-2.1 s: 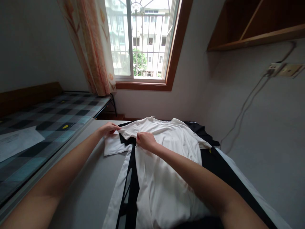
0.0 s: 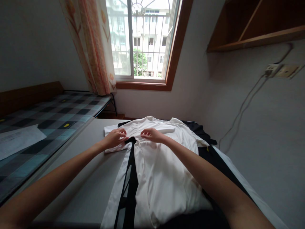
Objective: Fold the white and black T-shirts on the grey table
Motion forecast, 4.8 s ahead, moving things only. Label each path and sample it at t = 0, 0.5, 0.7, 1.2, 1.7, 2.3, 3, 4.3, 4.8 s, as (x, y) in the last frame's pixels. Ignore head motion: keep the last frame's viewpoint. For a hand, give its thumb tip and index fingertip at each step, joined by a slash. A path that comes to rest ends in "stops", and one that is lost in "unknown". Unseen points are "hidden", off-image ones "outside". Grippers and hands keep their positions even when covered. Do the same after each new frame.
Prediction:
cream-white T-shirt: (166, 167) (164, 164) (163, 162) (163, 162) (164, 162) (165, 161) (166, 161) (164, 160) (164, 159)
left hand: (128, 138)/(126, 141) (145, 125)/(147, 123) (146, 124)/(148, 120) (150, 121)/(151, 118) (151, 121)/(151, 117) (177, 124)/(176, 124) (175, 123)/(175, 118) (169, 133)/(168, 126) (152, 137)/(153, 130)
right hand: (141, 136)/(141, 137) (191, 131)/(192, 131) (191, 133)/(193, 135) (195, 126)/(197, 127) (193, 127)/(200, 133) (201, 142)/(203, 138) (215, 136)/(211, 136) (192, 134)/(195, 129) (193, 133)/(195, 129)

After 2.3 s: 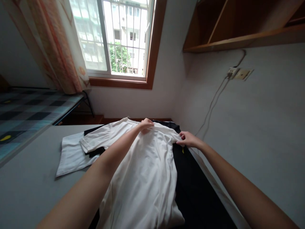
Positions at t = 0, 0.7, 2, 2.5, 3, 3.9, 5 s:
cream-white T-shirt: (142, 169) (143, 168) (141, 167) (141, 166) (142, 168) (139, 176) (147, 177)
left hand: (154, 126)/(153, 125) (153, 124)/(153, 119) (145, 137)/(145, 129) (127, 144)/(129, 135) (122, 173)/(121, 174) outside outside
right hand: (177, 143)/(179, 140) (190, 136)/(186, 136) (169, 135)/(172, 130) (170, 134)/(172, 129) (172, 139)/(171, 135) (163, 177)/(177, 193) (192, 197)/(196, 201)

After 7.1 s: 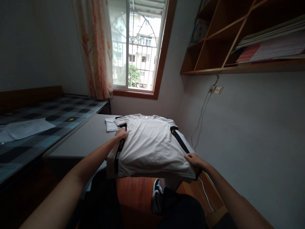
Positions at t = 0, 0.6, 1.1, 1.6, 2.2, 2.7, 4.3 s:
left hand: (129, 134)/(127, 135) (124, 131)/(123, 134) (127, 136)/(125, 132) (122, 140)/(122, 138) (124, 133)/(124, 131) unknown
right hand: (182, 156)/(187, 161) (184, 163)/(192, 167) (184, 153)/(188, 156) (176, 149)/(177, 149) (177, 149)/(177, 149) (177, 150)/(177, 149) (171, 150)/(171, 145)

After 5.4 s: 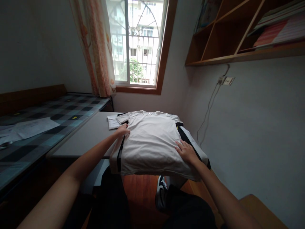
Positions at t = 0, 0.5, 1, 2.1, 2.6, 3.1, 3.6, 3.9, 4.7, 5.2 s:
cream-white T-shirt: (152, 141) (152, 141) (151, 142) (149, 141) (148, 141) (147, 142) (148, 142) (148, 142) (140, 139) (142, 140)
stack of black and white T-shirts: (184, 137) (184, 137) (184, 137) (184, 137) (184, 137) (184, 137) (184, 137) (183, 135) (172, 129) (172, 130)

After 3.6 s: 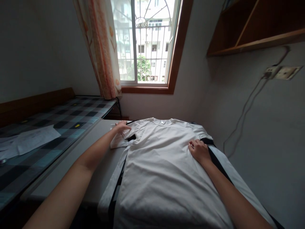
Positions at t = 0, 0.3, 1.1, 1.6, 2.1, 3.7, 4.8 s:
cream-white T-shirt: (161, 165) (161, 166) (150, 160) (153, 163) (154, 165) (154, 164) (134, 156)
stack of black and white T-shirts: (216, 162) (216, 162) (197, 150) (197, 151) (198, 162) (201, 166) (164, 174)
right hand: (190, 145)/(190, 146) (190, 145)/(190, 145) (177, 141)/(176, 140) (177, 140)/(175, 139) (189, 139)/(184, 136) (196, 142)/(187, 137) (183, 146)/(180, 142)

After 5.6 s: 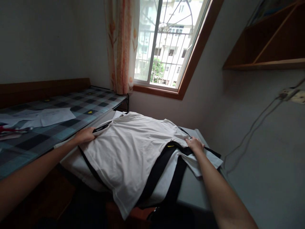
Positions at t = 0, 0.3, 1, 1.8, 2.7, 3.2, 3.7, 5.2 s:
cream-white T-shirt: (133, 145) (133, 144) (143, 143) (141, 140) (144, 135) (145, 136) (151, 133) (159, 134)
stack of black and white T-shirts: (162, 164) (159, 164) (155, 167) (154, 166) (152, 157) (153, 160) (151, 152) (157, 151)
right hand: (186, 139)/(190, 138) (189, 141)/(191, 140) (198, 154)/(202, 147) (189, 143)/(197, 144) (194, 149)/(195, 148) (194, 150)/(195, 148) (195, 152)/(196, 150) (204, 159)/(206, 160)

